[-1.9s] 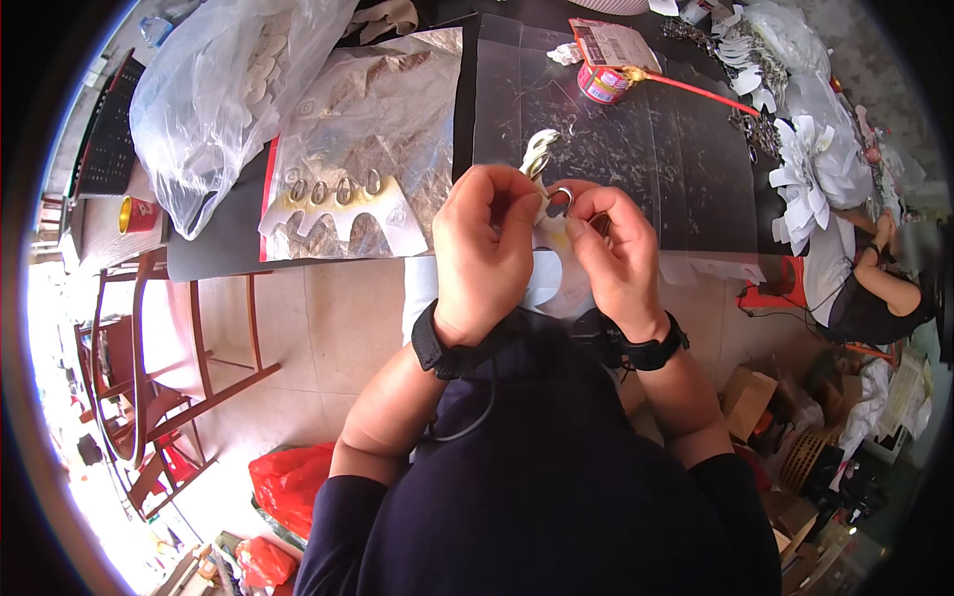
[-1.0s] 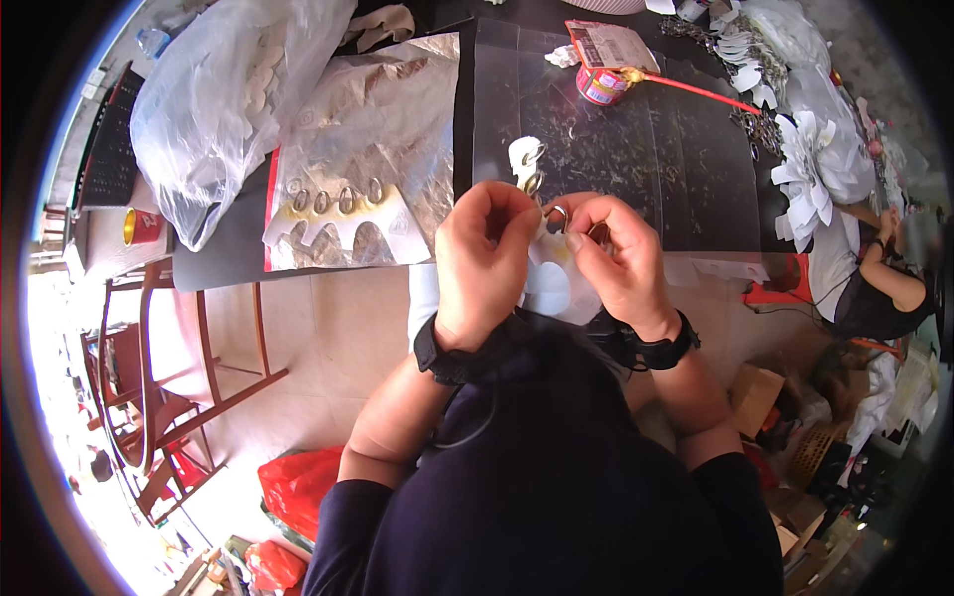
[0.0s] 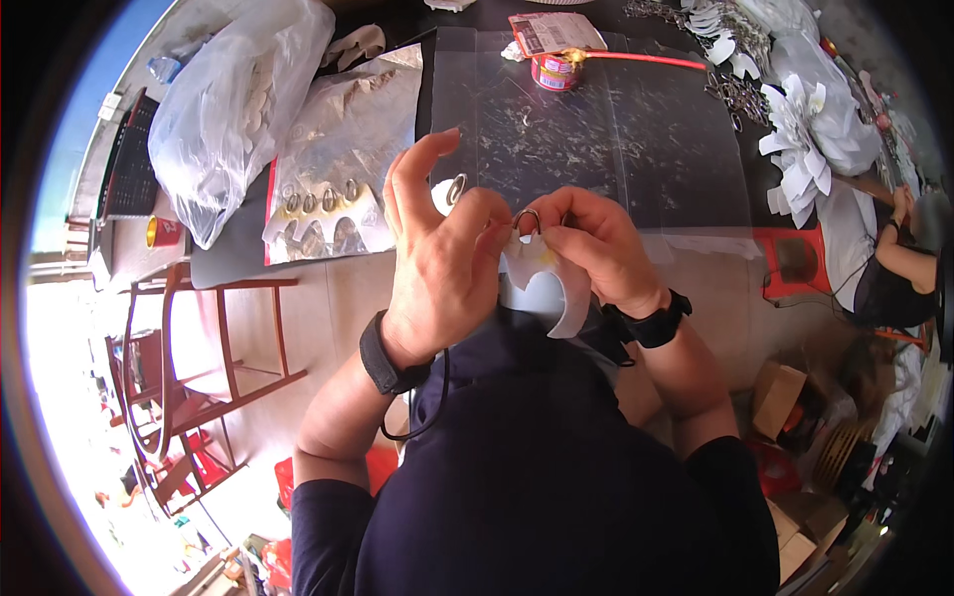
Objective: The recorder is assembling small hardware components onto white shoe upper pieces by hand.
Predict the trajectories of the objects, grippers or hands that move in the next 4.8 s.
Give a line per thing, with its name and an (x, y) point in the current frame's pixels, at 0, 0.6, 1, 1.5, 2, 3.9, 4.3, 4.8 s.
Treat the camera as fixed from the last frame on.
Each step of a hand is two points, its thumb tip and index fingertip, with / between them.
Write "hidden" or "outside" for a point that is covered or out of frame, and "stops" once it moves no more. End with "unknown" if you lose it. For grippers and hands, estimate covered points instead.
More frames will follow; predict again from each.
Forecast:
white shoe upper piece with metal rings: (514, 250) (516, 250) (515, 268) (496, 313) (583, 315) (512, 265) (504, 199) (502, 180)
left hand: (490, 221)/(495, 220) (481, 235)/(479, 233) (492, 227)/(489, 223) (472, 300)/(470, 294) (550, 295)/(549, 290) (496, 253)/(495, 235) (475, 212)/(474, 209) (458, 216)/(455, 194)
right hand: (547, 231)/(532, 226) (535, 230)/(535, 221) (532, 232)/(540, 227) (512, 293)/(509, 289) (598, 290)/(579, 288) (524, 251)/(529, 245) (520, 247)/(542, 183) (560, 180)/(545, 146)

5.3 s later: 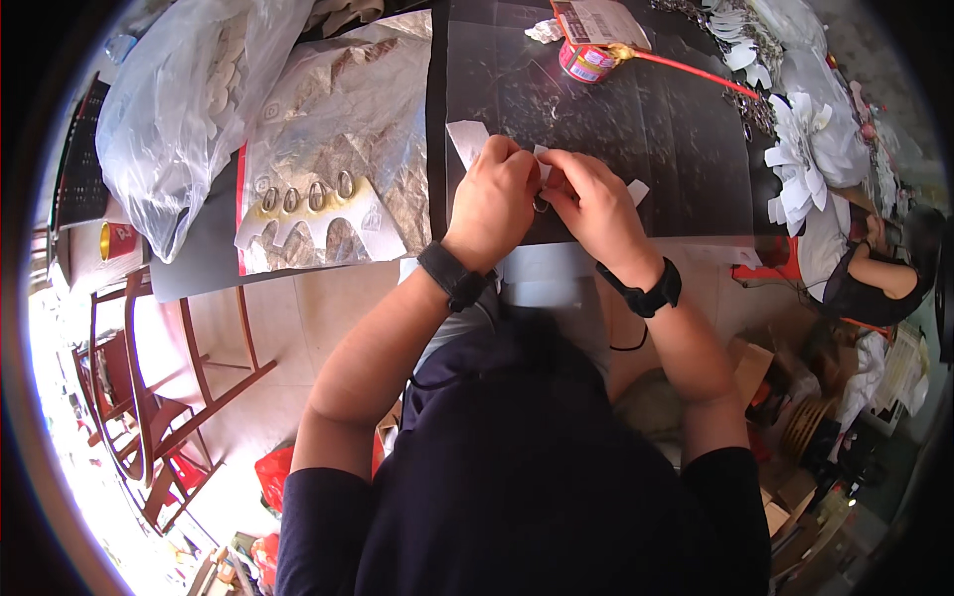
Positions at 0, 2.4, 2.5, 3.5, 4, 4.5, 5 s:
left hand: (528, 178)/(533, 169) (525, 172)/(517, 169) (525, 173)/(518, 169) (520, 172)/(506, 154) (527, 173)/(517, 157) (502, 165)/(513, 152) (514, 223)/(540, 188)
right hand: (550, 192)/(545, 161) (552, 182)/(584, 165) (552, 183)/(583, 165) (546, 183)/(543, 175) stops

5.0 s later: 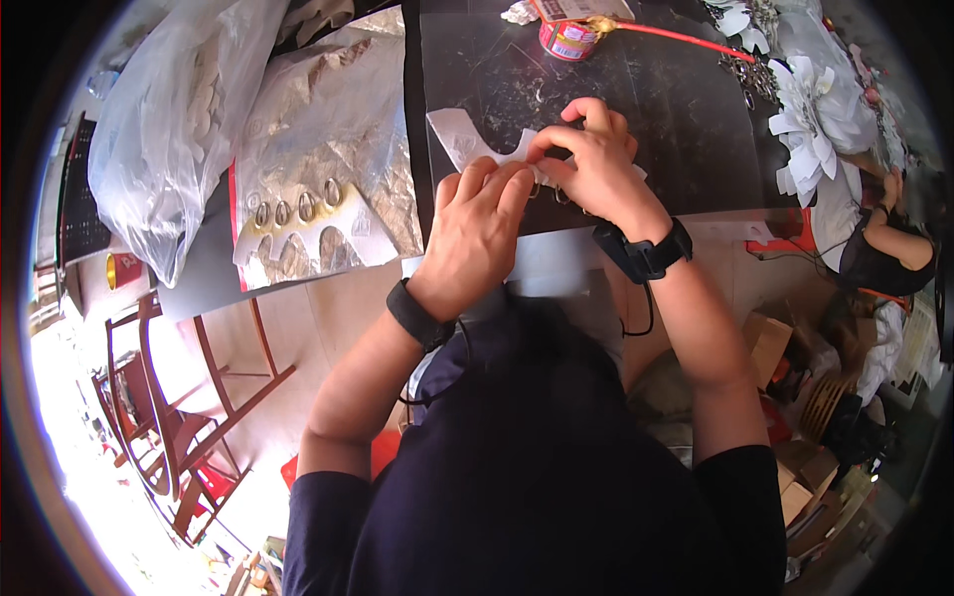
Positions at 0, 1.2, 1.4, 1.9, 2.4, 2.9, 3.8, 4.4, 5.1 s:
white shoe upper piece with metal rings: (525, 153) (529, 153) (529, 157) (556, 193) (564, 196) (558, 211) (542, 205) (537, 200) (545, 229)
left hand: (508, 213)/(532, 175) (524, 183)/(511, 157) (491, 187)/(470, 143) (506, 154)/(488, 110) (543, 217)/(512, 169) (533, 229)/(502, 175) (541, 239)/(503, 192) (542, 238)/(506, 182) (530, 236)/(520, 193)
right hand: (543, 166)/(539, 159) (549, 166)/(541, 153) (556, 164)/(547, 154) (559, 181)/(552, 145) (591, 180)/(575, 155) (598, 186)/(591, 170) (560, 223)/(562, 217) (561, 221)/(565, 216) (565, 237)/(566, 231)

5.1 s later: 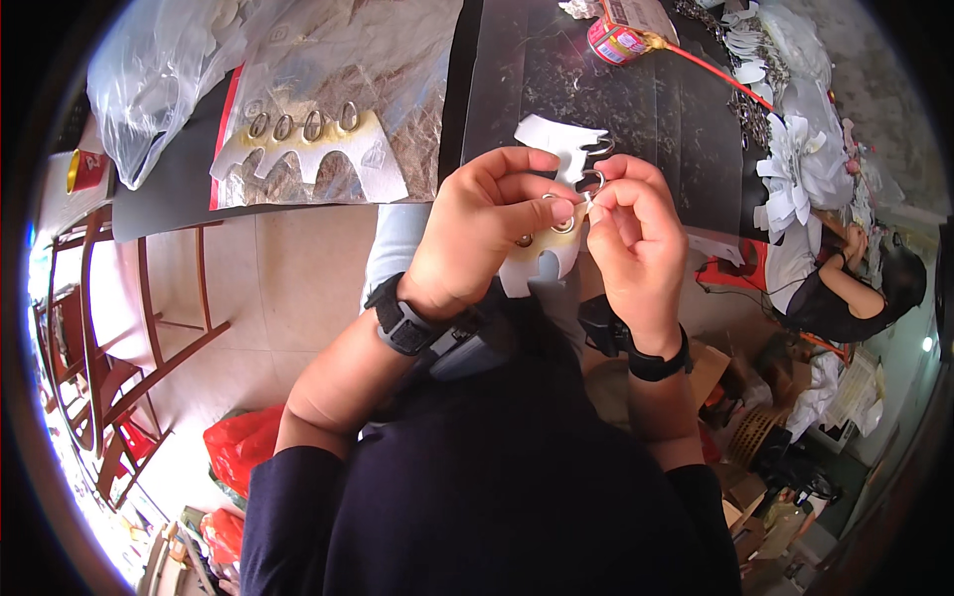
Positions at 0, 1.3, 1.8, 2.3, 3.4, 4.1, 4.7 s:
white shoe upper piece with metal rings: (574, 201) (550, 222) (569, 240) (579, 272) (585, 256) (575, 252) (554, 197)
left hand: (560, 203)/(552, 164) (539, 193)/(538, 145) (553, 217)/(559, 177) (558, 265)/(556, 255) (557, 257)/(558, 243) (577, 272)/(565, 258) (541, 175)/(547, 185)
right hand: (591, 212)/(597, 206) (586, 232)/(575, 203) (595, 217)/(587, 165) (599, 250)/(575, 200) (594, 215)/(568, 198) (585, 255)/(554, 197) (562, 214)/(566, 170)

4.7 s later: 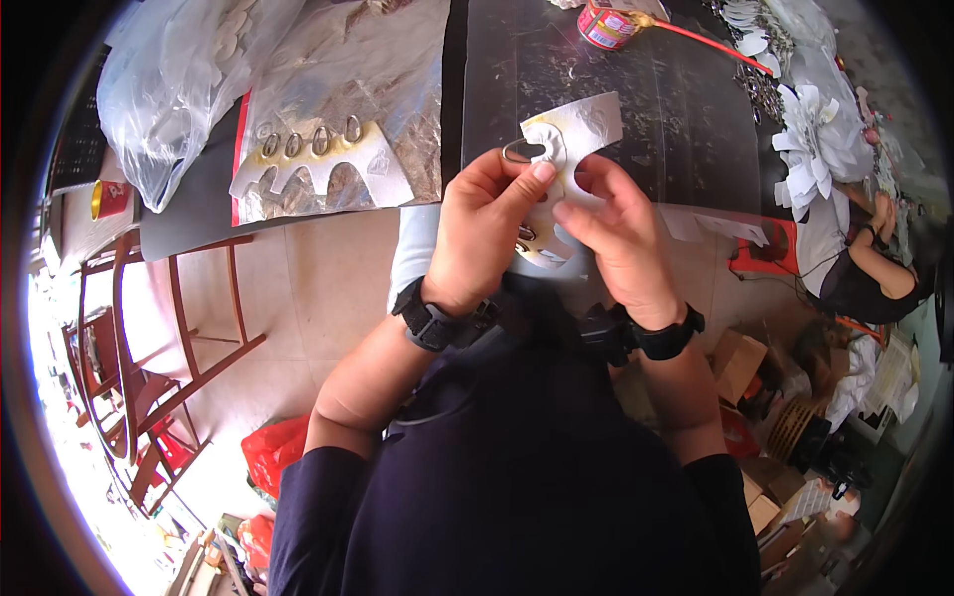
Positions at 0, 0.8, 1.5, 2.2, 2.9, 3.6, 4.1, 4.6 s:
white shoe upper piece with metal rings: (556, 186) (571, 195) (619, 198) (558, 129) (522, 144) (524, 161) (584, 168) (545, 184)
left hand: (540, 164)/(549, 175) (532, 156)/(548, 171) (550, 217)/(560, 192) (416, 94)/(460, 81) (505, 157)/(504, 146) (518, 148)/(518, 124) (472, 67)/(568, 106) (530, 137)/(545, 147)
right hand: (564, 202)/(568, 158) (590, 167)/(580, 146) (642, 194)/(643, 172) (563, 144)/(566, 108) (543, 166)/(543, 116) (553, 146)/(552, 134) (608, 133)/(613, 124) (559, 157)/(560, 146)

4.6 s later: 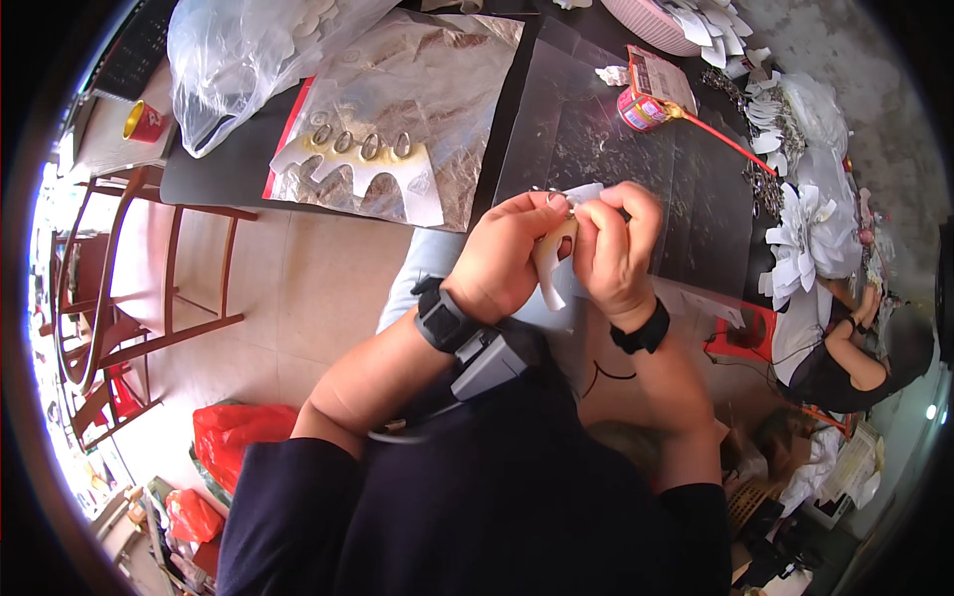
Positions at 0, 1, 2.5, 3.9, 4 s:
white shoe upper piece with metal rings: (560, 235) (547, 227) (547, 217) (576, 224) (575, 226)
left hand: (556, 192)/(567, 203) (533, 225)/(528, 217) (536, 187)/(534, 169) (561, 195)/(563, 195) (559, 199)/(557, 194)

